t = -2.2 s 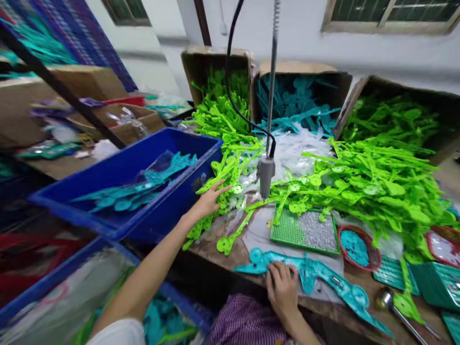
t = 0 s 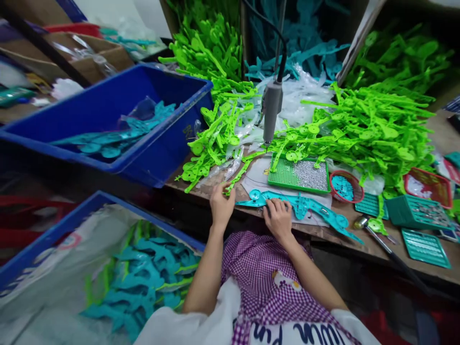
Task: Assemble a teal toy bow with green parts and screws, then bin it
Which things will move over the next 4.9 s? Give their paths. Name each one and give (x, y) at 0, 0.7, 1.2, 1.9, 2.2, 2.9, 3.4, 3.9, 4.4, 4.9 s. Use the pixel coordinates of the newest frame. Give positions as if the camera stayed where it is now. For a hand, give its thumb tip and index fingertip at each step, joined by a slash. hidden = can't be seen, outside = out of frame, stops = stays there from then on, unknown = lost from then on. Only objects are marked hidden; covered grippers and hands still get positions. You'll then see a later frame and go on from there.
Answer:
teal toy bow body: (300, 205) (300, 205) (300, 205) (300, 205) (303, 202) (304, 203) (304, 202) (298, 204) (290, 205) (288, 195)
green bow limb with round end: hidden hidden (223, 143) (231, 194) (243, 182) (250, 181) (249, 185) (247, 179) stops
left hand: (232, 189)/(231, 185) (234, 163)/(235, 158) (241, 145)/(239, 140) (238, 216)/(229, 209) (252, 198)/(240, 186) (258, 194)/(255, 184) (258, 204)/(253, 194) (251, 194)/(249, 182) (234, 219)/(228, 214) (320, 195)/(322, 192)
right hand: (264, 206)/(265, 201) (265, 206)/(264, 202) (266, 206)/(265, 202) (257, 180)/(257, 182) (281, 184)/(279, 186) (280, 194)/(279, 198) (282, 194)/(280, 199) (262, 178)/(259, 178) (313, 225)/(319, 211) (363, 227)/(361, 218)

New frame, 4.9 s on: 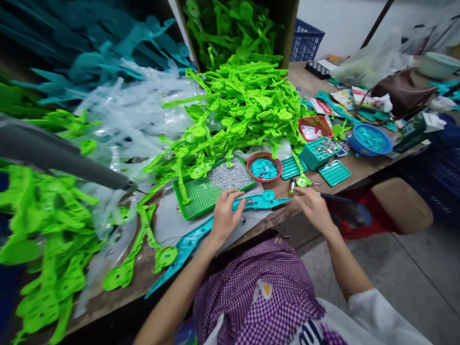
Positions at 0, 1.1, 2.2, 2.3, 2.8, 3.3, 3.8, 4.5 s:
teal toy bow body: (216, 220) (232, 218) (226, 218) (226, 218) (228, 218) (225, 221) (230, 222) (230, 222)
green bow limb with round end: (301, 173) (294, 194) (277, 191) stops
left hand: (244, 199)/(245, 193) (265, 180)/(265, 181) (261, 206)/(263, 198) (261, 206)/(264, 197) (266, 226)/(268, 221) (263, 219)/(264, 215) (235, 267)/(240, 260) (168, 234)/(166, 227)
right hand: (292, 199)/(288, 190) (297, 198)/(294, 190) (275, 196)/(274, 188) (275, 196)/(271, 192) (299, 204)/(291, 198) (303, 196)/(299, 196) (298, 194)/(295, 196) (291, 184)/(288, 173)

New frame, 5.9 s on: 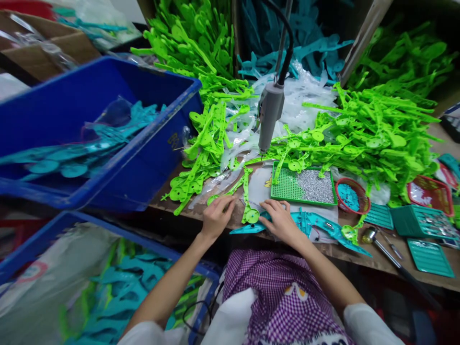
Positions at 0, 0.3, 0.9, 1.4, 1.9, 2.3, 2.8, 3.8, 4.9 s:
left hand: (233, 202)/(235, 199) (252, 216)/(260, 213) (252, 231)/(255, 231) (255, 197)/(253, 198) (252, 207)/(252, 203) (250, 210)/(253, 206) (248, 203)/(250, 197) (256, 205)/(257, 201) (255, 205)/(257, 201)
right hand: (258, 216)/(257, 208) (242, 180)/(239, 178) (244, 227)/(239, 221) (253, 197)/(260, 203) (256, 205)/(252, 206) (254, 210)/(251, 211) (250, 199)/(253, 201) (249, 180)/(252, 184) (247, 185)/(252, 181)

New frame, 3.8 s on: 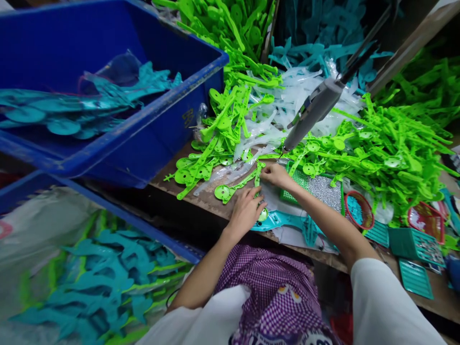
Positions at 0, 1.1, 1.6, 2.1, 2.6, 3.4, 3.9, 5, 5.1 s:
left hand: (265, 203)/(266, 199) (265, 203)/(266, 198) (265, 202)/(265, 197) (263, 205)/(265, 200) (254, 181)/(254, 177) (251, 184)/(254, 181) (255, 195)/(258, 190) (251, 197)/(255, 197) (251, 197)/(256, 196)
right hand: (260, 175)/(262, 180) (257, 180)/(264, 177) (255, 179)/(260, 179) (261, 183)/(259, 185) (252, 198)/(251, 190) (257, 176)/(255, 176) stops

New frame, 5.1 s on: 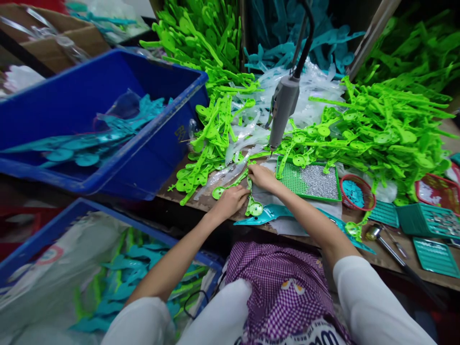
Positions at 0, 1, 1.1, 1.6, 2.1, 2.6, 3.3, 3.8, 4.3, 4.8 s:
left hand: (246, 195)/(251, 194) (247, 194)/(252, 194) (247, 194)/(252, 194) (243, 194)/(252, 194) (244, 193)/(250, 193) (248, 192)/(251, 193) (248, 193)/(249, 192) (248, 195)/(250, 195) (246, 205)/(249, 205) (255, 214)/(254, 204)
right hand: (250, 175)/(247, 174) (250, 175)/(247, 175) (250, 174)/(247, 174) (256, 195)/(253, 189) (249, 191)/(252, 193) (251, 190)/(254, 193) (251, 190)/(251, 190) (254, 190)/(255, 190) (251, 191)/(255, 192) (251, 193)/(257, 195)

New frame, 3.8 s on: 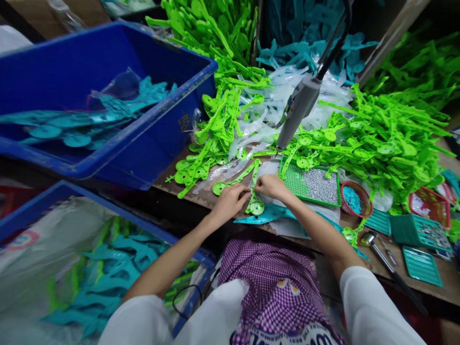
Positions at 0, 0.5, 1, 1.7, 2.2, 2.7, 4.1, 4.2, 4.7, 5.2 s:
left hand: (250, 194)/(252, 194) (247, 203)/(250, 204) (256, 213)/(254, 203) (255, 214)/(255, 204) (253, 189)/(254, 176) (251, 187)/(254, 184) (252, 192)/(253, 187) (253, 192)/(254, 187) (252, 191)/(252, 186) (253, 191)/(252, 182)
right hand: (256, 189)/(256, 189) (252, 190)/(256, 191) (253, 192)/(258, 194) (254, 191)/(255, 186) (254, 196)/(251, 191) (255, 200)/(250, 194) (256, 206)/(252, 195) (254, 207)/(253, 196) (254, 210)/(252, 199) (262, 207)/(257, 203)

